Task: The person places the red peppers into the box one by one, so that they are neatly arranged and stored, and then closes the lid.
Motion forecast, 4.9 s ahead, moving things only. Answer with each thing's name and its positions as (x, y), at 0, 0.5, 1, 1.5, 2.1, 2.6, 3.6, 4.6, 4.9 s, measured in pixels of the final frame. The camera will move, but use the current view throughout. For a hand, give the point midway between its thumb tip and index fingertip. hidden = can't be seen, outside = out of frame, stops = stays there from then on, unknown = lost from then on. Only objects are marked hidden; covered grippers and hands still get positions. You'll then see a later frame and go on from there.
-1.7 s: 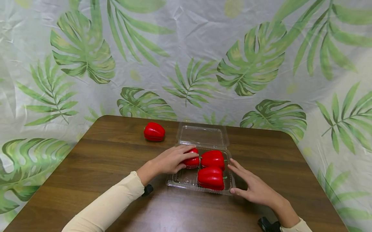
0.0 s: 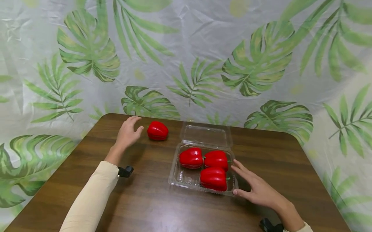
red bell pepper: (158, 131) (158, 131) (158, 131) (159, 131) (158, 133) (159, 139) (159, 142) stops
left hand: (145, 122) (157, 123) (162, 126) (160, 124) (159, 127) (163, 134) (164, 140) stops

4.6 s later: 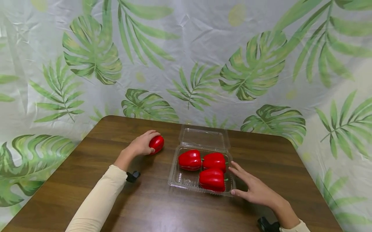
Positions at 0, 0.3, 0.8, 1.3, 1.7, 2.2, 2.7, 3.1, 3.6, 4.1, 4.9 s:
red bell pepper: (156, 144) (156, 143) (156, 143) (157, 141) (160, 139) (166, 141) (178, 155) (183, 160) (186, 170) (188, 176) (189, 177)
left hand: (160, 142) (161, 141) (160, 139) (163, 138) (165, 137) (172, 139) (184, 154) (187, 159) (191, 168) (192, 175) (195, 177)

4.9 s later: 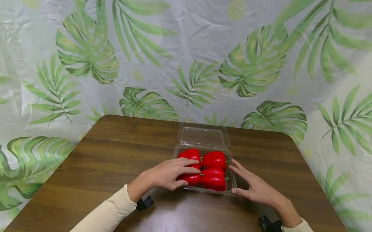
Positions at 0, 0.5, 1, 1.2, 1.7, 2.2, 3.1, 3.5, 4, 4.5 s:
left hand: (196, 177) (196, 178) (195, 176) (195, 176) (189, 157) (176, 136) (180, 131) stops

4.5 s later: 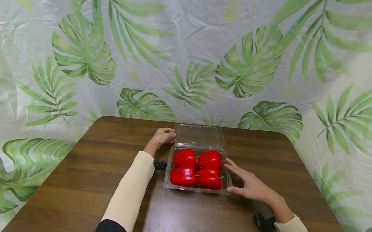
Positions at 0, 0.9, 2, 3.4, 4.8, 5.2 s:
left hand: (178, 133) (177, 124) (178, 121) (174, 116) (171, 129) (170, 131)

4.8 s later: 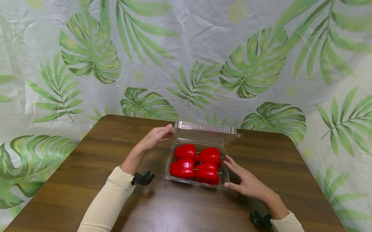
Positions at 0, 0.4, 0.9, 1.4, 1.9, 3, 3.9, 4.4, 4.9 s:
left hand: (176, 128) (174, 130) (173, 132) (173, 132) (174, 134) (172, 144) (172, 155) (171, 159) (172, 165)
right hand: (225, 171) (226, 169) (238, 143) (239, 138) (238, 139) (236, 154) (233, 164) (232, 168) (230, 171)

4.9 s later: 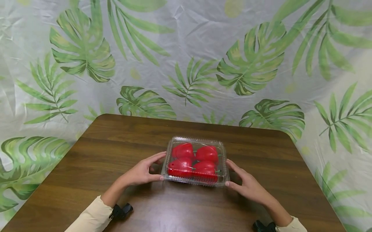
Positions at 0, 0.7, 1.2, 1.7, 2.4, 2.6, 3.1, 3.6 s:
right hand: (227, 170) (229, 173) (227, 178) (226, 175) stops

